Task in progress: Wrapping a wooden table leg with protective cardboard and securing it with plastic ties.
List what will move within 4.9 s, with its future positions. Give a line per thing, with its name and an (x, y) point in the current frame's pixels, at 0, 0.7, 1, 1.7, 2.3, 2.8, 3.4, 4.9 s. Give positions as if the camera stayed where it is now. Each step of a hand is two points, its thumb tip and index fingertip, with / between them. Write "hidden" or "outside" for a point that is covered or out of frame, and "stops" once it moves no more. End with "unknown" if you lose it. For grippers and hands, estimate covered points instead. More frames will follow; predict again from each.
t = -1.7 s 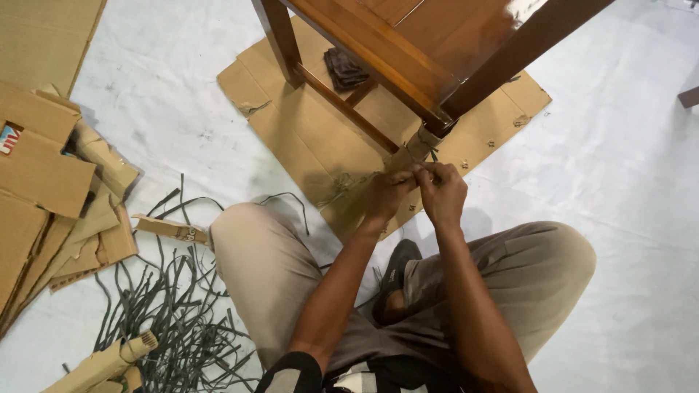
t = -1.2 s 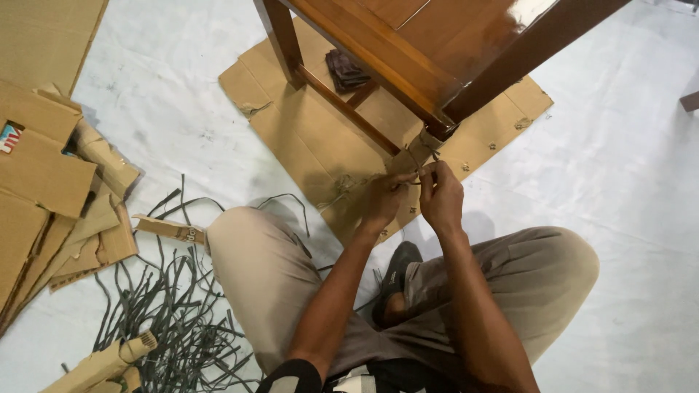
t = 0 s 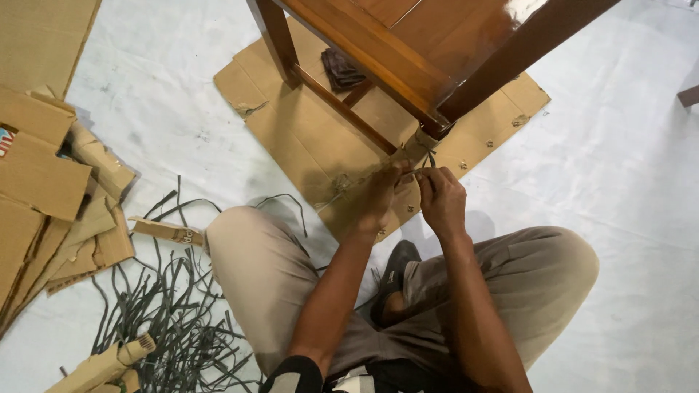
left hand: (399, 162)/(411, 163) (412, 171)/(416, 166) (412, 177)/(410, 174) (395, 172)/(394, 170) (389, 166)/(390, 164) (391, 173)/(400, 167) (398, 160)/(396, 161) (409, 169)/(408, 165)
right hand: (421, 175)/(420, 177) (421, 175)/(417, 174) (419, 182)/(416, 176) (438, 160)/(442, 164) (438, 169)/(439, 169) (411, 178)/(413, 168) (410, 169)/(410, 169) (408, 174)/(408, 165)

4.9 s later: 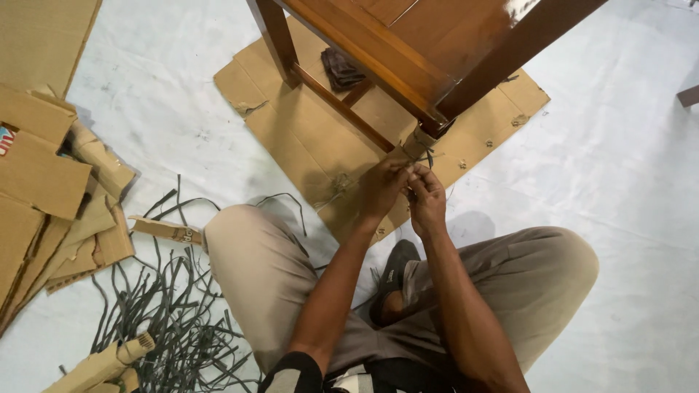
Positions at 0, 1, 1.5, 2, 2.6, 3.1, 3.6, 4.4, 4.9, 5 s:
black plastic tie: (285, 194) (285, 194) (285, 194) (285, 194) (285, 194) (348, 169) (388, 177) (431, 163) stops
left hand: (410, 169)/(410, 166) (415, 166)/(416, 158) (410, 167)/(410, 158) (360, 186)/(359, 184) (327, 223)/(314, 215) (367, 213)/(368, 213) (383, 226)/(383, 225) (402, 177)/(403, 151) (404, 161)/(411, 134) (405, 159)/(410, 133)
right hand: (410, 174)/(410, 165) (412, 173)/(413, 176) (409, 178)/(410, 178) (390, 198)/(393, 195) (358, 215)/(362, 213) (373, 180)/(366, 187) (411, 183)/(412, 190) (436, 153)/(430, 158) (421, 154)/(416, 162) (418, 155)/(415, 163)

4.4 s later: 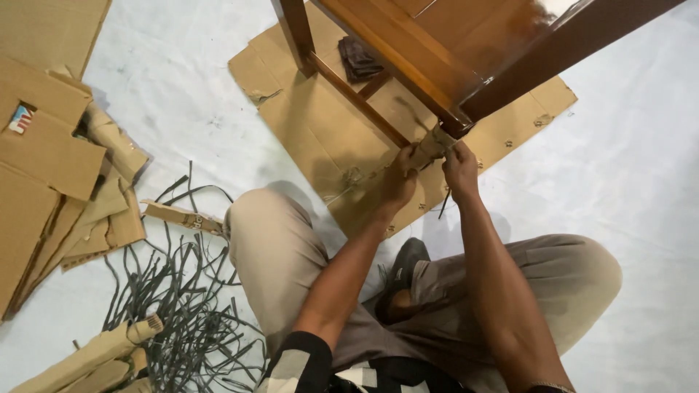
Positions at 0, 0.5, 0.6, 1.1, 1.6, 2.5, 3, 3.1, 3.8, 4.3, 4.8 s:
black plastic tie: (446, 158) (443, 159) (442, 158) (434, 164) (416, 167) (421, 174) (420, 180) (420, 181) (418, 182) (419, 180) (413, 179)
left hand: (414, 171)/(417, 145) (419, 154)/(428, 127) (420, 153)/(426, 126) (411, 146)/(403, 157) (408, 165)/(406, 165) (419, 179)/(415, 184) (420, 189)/(416, 193) (417, 192)/(414, 195) (413, 207)/(418, 202) (414, 198)/(416, 189) (408, 188)/(407, 185)
right hand: (451, 148)/(445, 152) (436, 148)/(429, 156) (432, 149)/(428, 157) (438, 148)/(429, 148) (440, 165)/(438, 168) (420, 180)/(420, 186) (419, 183)/(418, 183) (421, 184)/(420, 185) (421, 178)/(426, 181) (422, 180)/(423, 182) (418, 184)/(416, 182)

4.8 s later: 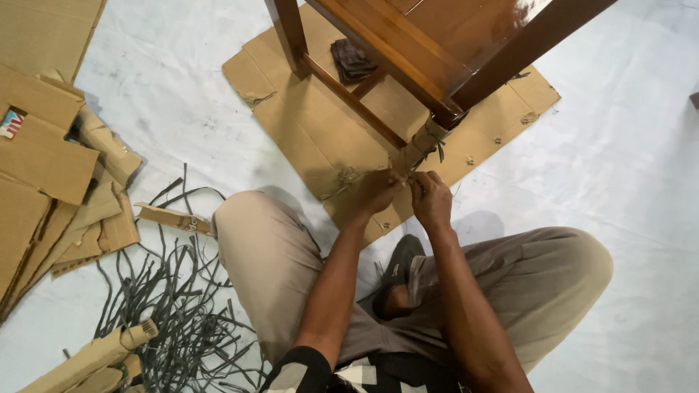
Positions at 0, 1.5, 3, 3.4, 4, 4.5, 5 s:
black plastic tie: (407, 176) (407, 170) (411, 161) (405, 164) (405, 164) (413, 166) (412, 162)
left hand: (402, 184)/(402, 182) (403, 185)/(406, 171) (386, 163)/(385, 165) (391, 177)/(396, 176) (402, 167)/(400, 168) (409, 165)/(408, 165) (413, 165)/(410, 168)
right hand: (412, 181)/(410, 179) (412, 181)/(409, 179) (434, 168)/(438, 171) (417, 174)/(416, 166) (410, 171)/(411, 165) (410, 171)/(409, 171) (414, 170)/(417, 167)

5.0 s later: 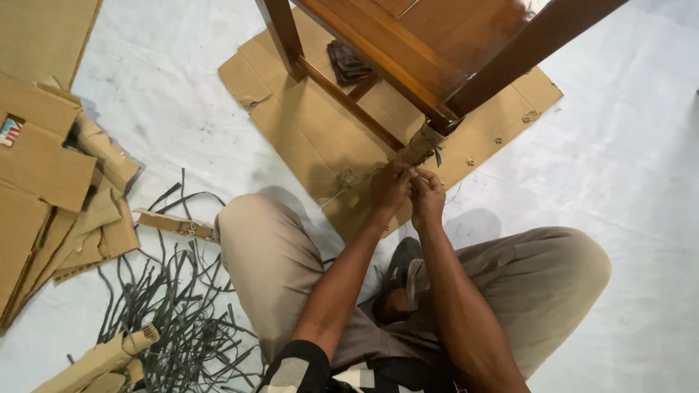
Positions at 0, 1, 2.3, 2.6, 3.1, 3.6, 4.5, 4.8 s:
black plastic tie: (412, 168) (409, 167) (410, 174) (409, 175) (428, 147) stops
left hand: (413, 169)/(410, 172) (407, 175)/(407, 169) (409, 168)/(410, 161) (400, 169)/(403, 162) (375, 193)/(376, 186) (329, 208)/(324, 204) (281, 219)/(274, 211) (281, 227)/(281, 224)
right hand: (414, 174)/(417, 172) (408, 178)/(410, 170) (407, 187)/(409, 186) (407, 194)/(409, 189) (397, 200)/(398, 195) (365, 203)/(367, 203) (337, 210)/(339, 208) (336, 212)/(341, 210)

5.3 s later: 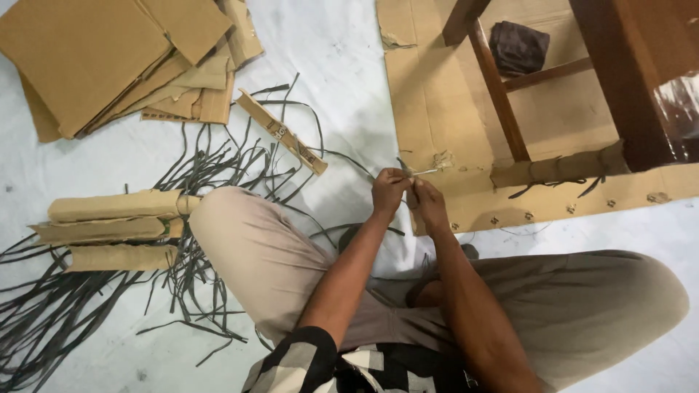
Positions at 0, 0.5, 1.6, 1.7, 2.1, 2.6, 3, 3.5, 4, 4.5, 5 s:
black plastic tie: (401, 169) (421, 186) (519, 221) (534, 219) (540, 211) (539, 200) (518, 180) (510, 181) (512, 204) (513, 213) (511, 217)
left hand: (412, 180)/(404, 174) (408, 170)/(409, 169) (490, 184)/(490, 183) (498, 178)/(499, 179) (518, 159)/(521, 152) (513, 164)/(520, 140) (504, 155)/(506, 155) (504, 169)/(497, 174) (503, 201)/(501, 204) (521, 215)/(517, 216) (527, 219)/(521, 215)
right hand: (419, 181)/(411, 181) (442, 197)/(439, 204) (524, 221)/(524, 230) (542, 223)/(544, 234) (566, 180)/(570, 187) (550, 162)/(556, 157) (536, 175)/(542, 167) (539, 183)/(539, 188) (538, 213)/(538, 220) (520, 217)/(517, 224) (516, 227)/(513, 226)

